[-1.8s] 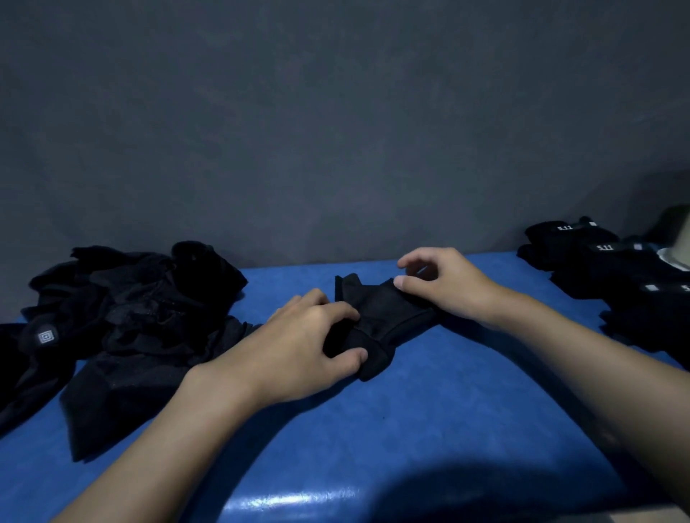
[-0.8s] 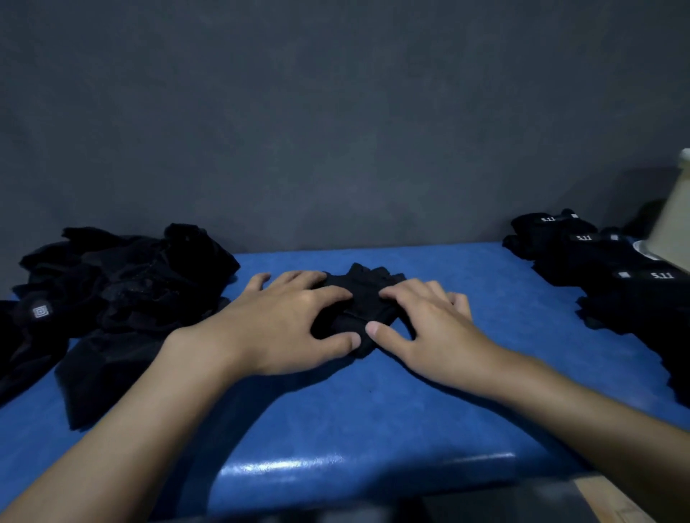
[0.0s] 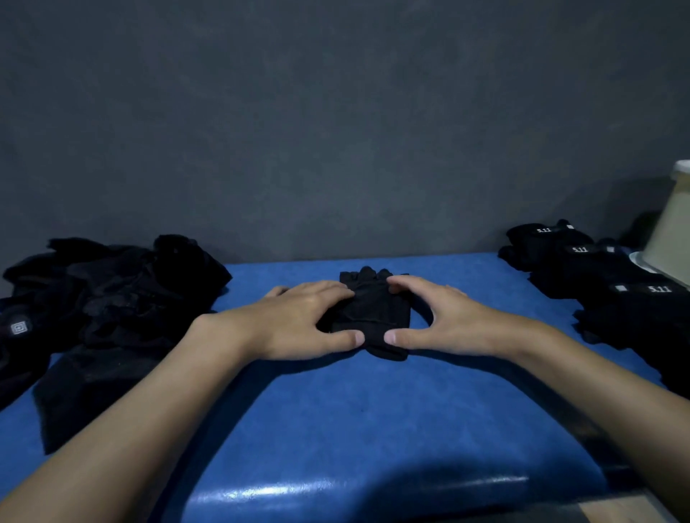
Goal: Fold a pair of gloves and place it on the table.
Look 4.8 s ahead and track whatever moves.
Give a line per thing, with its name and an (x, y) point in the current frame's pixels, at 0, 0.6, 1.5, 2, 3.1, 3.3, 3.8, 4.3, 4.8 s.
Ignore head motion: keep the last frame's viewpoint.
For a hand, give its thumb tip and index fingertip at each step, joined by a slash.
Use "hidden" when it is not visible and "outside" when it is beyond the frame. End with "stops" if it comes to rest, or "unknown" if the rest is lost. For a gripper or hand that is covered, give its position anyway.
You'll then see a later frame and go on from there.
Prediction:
black fingerless glove: (370, 313) (367, 313) (367, 328) stops
black fingerless glove: (192, 266) (192, 266) (192, 266) (183, 272) (292, 240) (303, 254) (300, 262) (329, 273) (354, 279)
left hand: (365, 336)/(357, 292) (364, 334)/(351, 282) (184, 276)/(179, 237) (183, 301)/(175, 263) (255, 235)/(238, 186) (270, 242)/(250, 193) (274, 231)/(260, 195) (298, 242)/(290, 206) (312, 227)/(305, 205)
right hand: (381, 335)/(382, 275) (385, 346)/(382, 278) (216, 268)/(216, 248) (200, 261)/(174, 244) (325, 229)/(311, 182) (352, 236)/(331, 200) (334, 247)/(349, 199) (327, 253)/(327, 229) (387, 247)/(375, 238)

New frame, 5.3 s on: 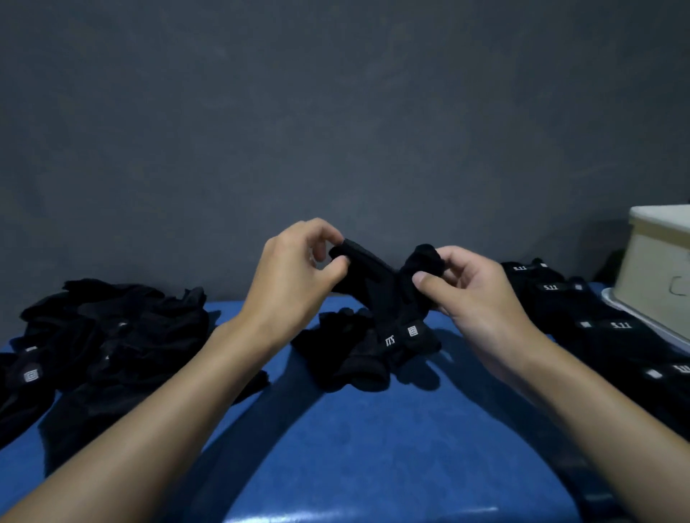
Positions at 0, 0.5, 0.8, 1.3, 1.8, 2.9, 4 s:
black fingerless glove: (394, 302) (454, 334) (426, 331) (437, 334) (469, 355) (453, 354) (464, 355)
left hand: (345, 255)/(346, 249) (419, 257)/(427, 264) (392, 268)/(389, 255) (417, 328)/(414, 310) (456, 380)/(436, 307) (442, 375)/(420, 322) (444, 384)/(429, 321)
right hand: (414, 276)/(411, 268) (431, 316)/(426, 294) (449, 320)/(444, 290) (447, 345)/(442, 325) (462, 349)/(477, 340) (440, 356)/(448, 307) (452, 382)/(445, 318)

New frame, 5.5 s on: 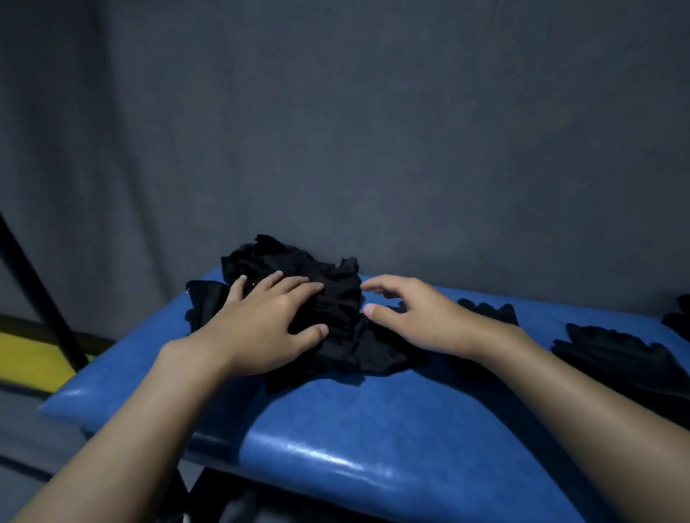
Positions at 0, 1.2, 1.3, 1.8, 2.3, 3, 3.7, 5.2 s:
black fingerless glove: (334, 297) (381, 247) (397, 250) (485, 299) (495, 314) (543, 309) (514, 320) (488, 437)
left hand: (329, 324)/(323, 277) (362, 253)/(359, 201) (368, 245)/(373, 202) (451, 256)/(477, 224) (462, 269)/(483, 235) (566, 325)/(553, 273) (498, 270)/(521, 259) (503, 431)/(482, 365)
right hand: (361, 305)/(356, 284) (425, 248)/(407, 223) (440, 250)/(423, 221) (519, 289)/(543, 214) (530, 289)/(535, 299) (579, 265)/(537, 276) (542, 309)/(546, 271) (491, 374)/(481, 333)

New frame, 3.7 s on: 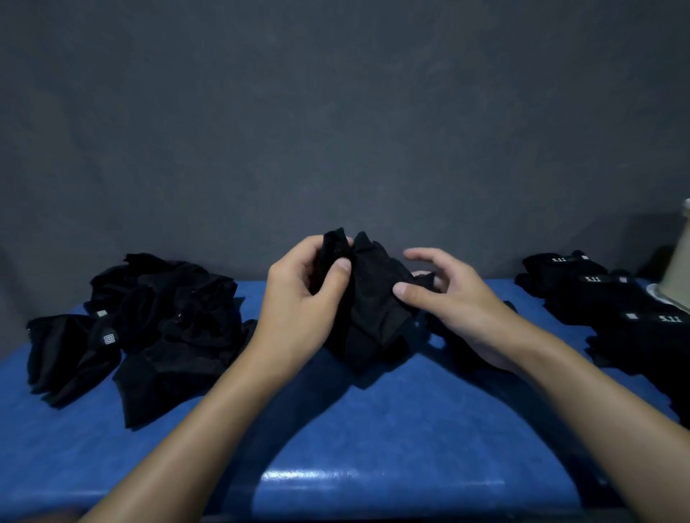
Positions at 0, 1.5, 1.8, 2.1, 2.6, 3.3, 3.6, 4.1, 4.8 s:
black fingerless glove: (264, 323) (264, 323) (264, 323) (327, 331) (343, 306) (347, 297) (337, 297) (335, 298) (315, 304)
black fingerless glove: (369, 302) (362, 416) (359, 416) (356, 418) stops
left hand: (343, 259)/(358, 246) (356, 406)/(354, 349) (351, 410)/(345, 351) (350, 397)/(347, 339) (351, 386)/(346, 332) (335, 311)/(341, 287) (337, 327)/(341, 304) (336, 327)/(342, 321) (330, 322)/(340, 308)
right hand: (392, 289)/(397, 254) (358, 355)/(356, 319) (354, 352)/(354, 319) (365, 319)/(354, 313) (347, 331)/(355, 287) (351, 328)/(357, 299) (347, 332)/(348, 299) (354, 329)/(352, 319) (350, 328)/(344, 319)

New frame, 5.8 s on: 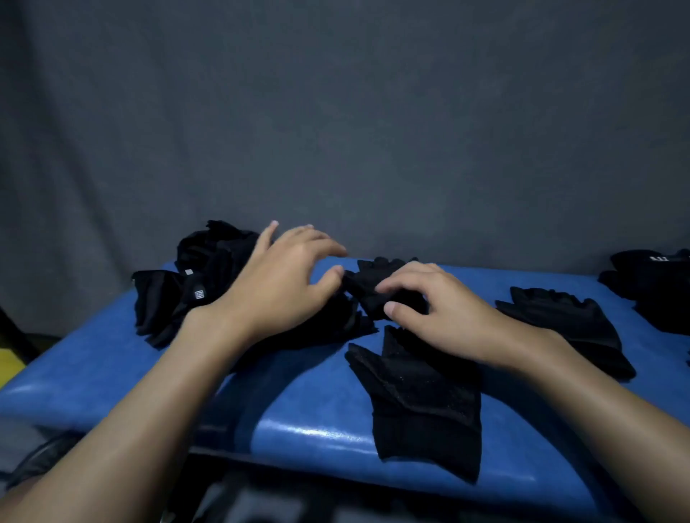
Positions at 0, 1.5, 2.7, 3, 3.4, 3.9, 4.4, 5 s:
black fingerless glove: (377, 285) (397, 285) stops
black fingerless glove: (318, 327) (337, 275) (440, 284) (421, 278) (430, 280) (553, 277) (562, 312) (566, 318)
left hand: (340, 262)/(346, 247) (332, 263)/(324, 228) (450, 288)/(443, 228) (405, 245)/(421, 222) (403, 232)/(412, 223) (527, 218)/(522, 229) (538, 281)/(532, 270) (543, 291)/(538, 271)
right hand: (382, 301)/(370, 287) (354, 240)/(353, 233) (447, 230)/(440, 216) (464, 229)/(455, 194) (458, 264)/(483, 191) (583, 254)/(607, 199) (578, 295)/(586, 271) (592, 308)/(591, 312)

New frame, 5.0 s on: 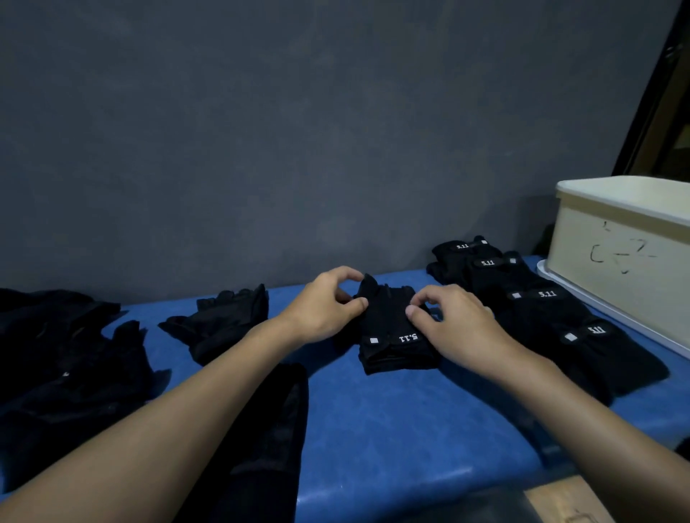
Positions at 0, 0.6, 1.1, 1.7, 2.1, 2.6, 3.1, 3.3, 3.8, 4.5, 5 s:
black fingerless glove: (401, 362) (401, 362) (401, 362) (401, 362) (401, 362) (401, 362) (404, 365) (411, 363) (402, 349) (385, 335) (386, 329)
black fingerless glove: (390, 318) (391, 316) (377, 318) (384, 315) (389, 319) (392, 320) (396, 325) (397, 322) (390, 334) (379, 322) (377, 320)
left hand: (368, 298)/(365, 278) (365, 302)/(376, 276) (343, 295)/(355, 281) (356, 302)/(373, 285) (375, 326)/(385, 300) (374, 336)/(376, 303) (381, 367)/(397, 334) (378, 346)/(390, 330) (381, 321)/(380, 304) (367, 315)/(364, 294) (365, 341)/(374, 303)
right hand: (404, 305)/(406, 308) (408, 312)/(411, 297) (383, 324)/(374, 300) (391, 332)/(379, 320) (389, 329)/(389, 309) (402, 366)/(383, 317) (410, 361)/(390, 335) (426, 364)/(390, 331) (409, 330)/(397, 322) (390, 333)/(382, 290) (386, 326)/(386, 287)

